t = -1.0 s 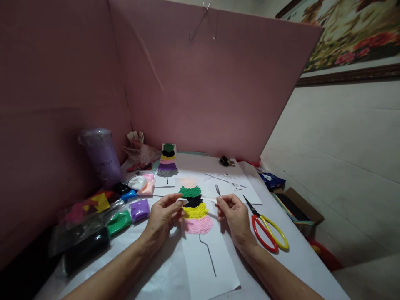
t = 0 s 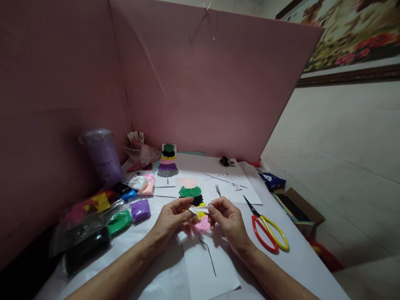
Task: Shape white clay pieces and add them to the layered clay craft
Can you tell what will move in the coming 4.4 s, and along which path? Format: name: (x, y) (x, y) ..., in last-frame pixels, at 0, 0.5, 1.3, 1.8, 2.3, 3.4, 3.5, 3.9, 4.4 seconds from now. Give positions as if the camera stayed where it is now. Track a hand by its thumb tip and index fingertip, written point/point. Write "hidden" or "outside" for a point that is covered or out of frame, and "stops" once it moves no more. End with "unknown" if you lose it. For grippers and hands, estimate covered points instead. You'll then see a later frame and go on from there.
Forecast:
white clay piece: (199, 210) (200, 203) (198, 212) (198, 209) (197, 211) (197, 217) (196, 217) (198, 209) (197, 210)
left hand: (196, 211)/(195, 202) (189, 202)/(185, 205) (197, 213)/(198, 205) (195, 206)/(189, 211) (198, 212)/(195, 212) (202, 218)/(200, 221) (202, 217)/(200, 222) (194, 205)/(191, 208) (193, 206)/(192, 203)
right hand: (208, 207)/(210, 209) (215, 201)/(217, 205) (205, 212)/(203, 213) (208, 210)/(208, 212) (203, 214)/(200, 210) (198, 219)/(201, 222) (198, 218)/(201, 222) (209, 208)/(214, 212) (209, 206)/(206, 204)

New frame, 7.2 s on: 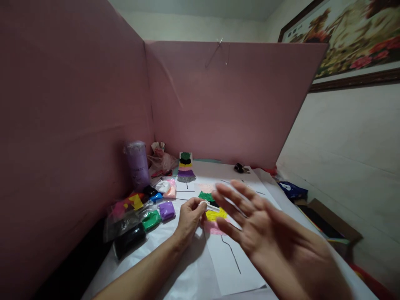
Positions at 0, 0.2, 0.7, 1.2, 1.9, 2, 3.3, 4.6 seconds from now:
white clay piece: (207, 206) (193, 199) (204, 196) (199, 195) (202, 196) (205, 197) (212, 203) (207, 198)
left hand: (209, 202)/(206, 207) (196, 195)/(195, 198) (203, 202)/(206, 194) (201, 195)/(200, 193) (203, 196)/(201, 194) (206, 199)/(204, 196) (212, 205)/(216, 204) (206, 200)/(208, 198)
right hand: (256, 197)/(231, 187) (236, 181)/(213, 185) (237, 189)/(212, 198) (239, 190)/(211, 202) (245, 189)/(222, 198) (245, 188)/(223, 198) (241, 190)/(225, 201) (242, 191)/(223, 200)

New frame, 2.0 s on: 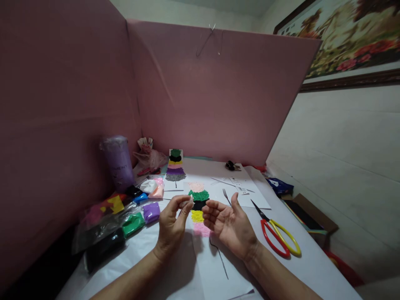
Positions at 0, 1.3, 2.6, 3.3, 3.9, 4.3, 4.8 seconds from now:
white clay piece: (190, 201) (198, 207) (193, 202) (203, 208) (191, 201) (196, 203) (199, 209)
left hand: (191, 203)/(190, 199) (198, 210)/(202, 208) (191, 204)/(194, 201) (197, 211)/(205, 209) (189, 203)/(194, 198) (196, 207)/(198, 203) (199, 211)/(203, 209)
right hand: (235, 190)/(210, 202) (230, 193)/(211, 205) (231, 193)/(210, 204) (222, 199)/(213, 205) (222, 197)/(204, 208) (224, 195)/(206, 207) (219, 199)/(221, 206)

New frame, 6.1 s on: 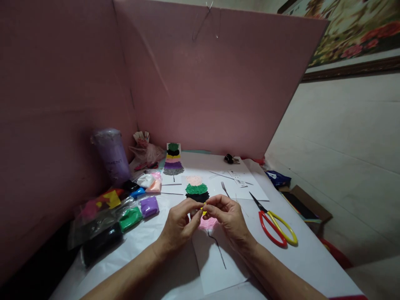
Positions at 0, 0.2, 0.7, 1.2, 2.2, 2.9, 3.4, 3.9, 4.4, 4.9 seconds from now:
white clay piece: (201, 208) (200, 209) (196, 210) (194, 204) (202, 205) (192, 198) (197, 206) (193, 198) (197, 202) (200, 206)
left hand: (201, 211)/(206, 209) (198, 212)/(205, 213) (190, 209)/(194, 216) (195, 206)/(202, 197) (201, 212)/(207, 208) (191, 201)/(196, 196) (197, 209)/(204, 200) (191, 199)/(195, 198) (196, 200)/(197, 201) (199, 208)/(205, 208)
right hand: (206, 206)/(207, 204) (203, 208)/(206, 208) (202, 212)/(199, 211) (204, 205)/(206, 202) (208, 202)/(209, 198) stops

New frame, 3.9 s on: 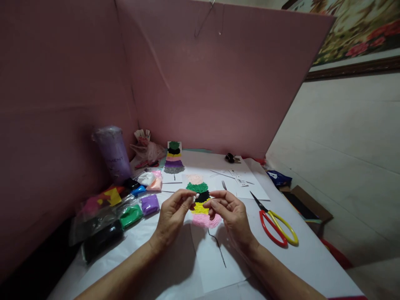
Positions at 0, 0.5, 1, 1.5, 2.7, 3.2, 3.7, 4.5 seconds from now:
white clay piece: (194, 197) (198, 200) (201, 205) (198, 210) (187, 197) (182, 196) (185, 194) hidden
left hand: (192, 198)/(196, 197) (197, 199)/(198, 200) (200, 207)/(206, 207) (193, 211)/(201, 216) (193, 194)/(193, 192) (190, 193)/(190, 192) (191, 193)/(192, 190) (202, 210)/(209, 208)
right hand: (212, 200)/(212, 196) (209, 202)/(208, 195) (211, 200)/(211, 194) (206, 211)/(202, 206) unknown

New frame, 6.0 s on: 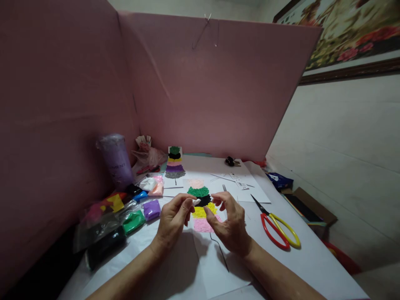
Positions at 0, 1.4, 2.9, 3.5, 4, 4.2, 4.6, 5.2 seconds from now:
left hand: (192, 200)/(197, 202) (195, 199)/(193, 204) (201, 201)/(197, 197) (199, 199)/(200, 203) (198, 205)/(202, 206) (200, 205)/(200, 191) (206, 207)/(202, 193) (198, 199)/(200, 192)
right hand: (209, 208)/(211, 198) (221, 188)/(205, 194) (206, 208)/(201, 208) (207, 208)/(201, 208) (207, 208)/(202, 208) (209, 205)/(204, 204) stops

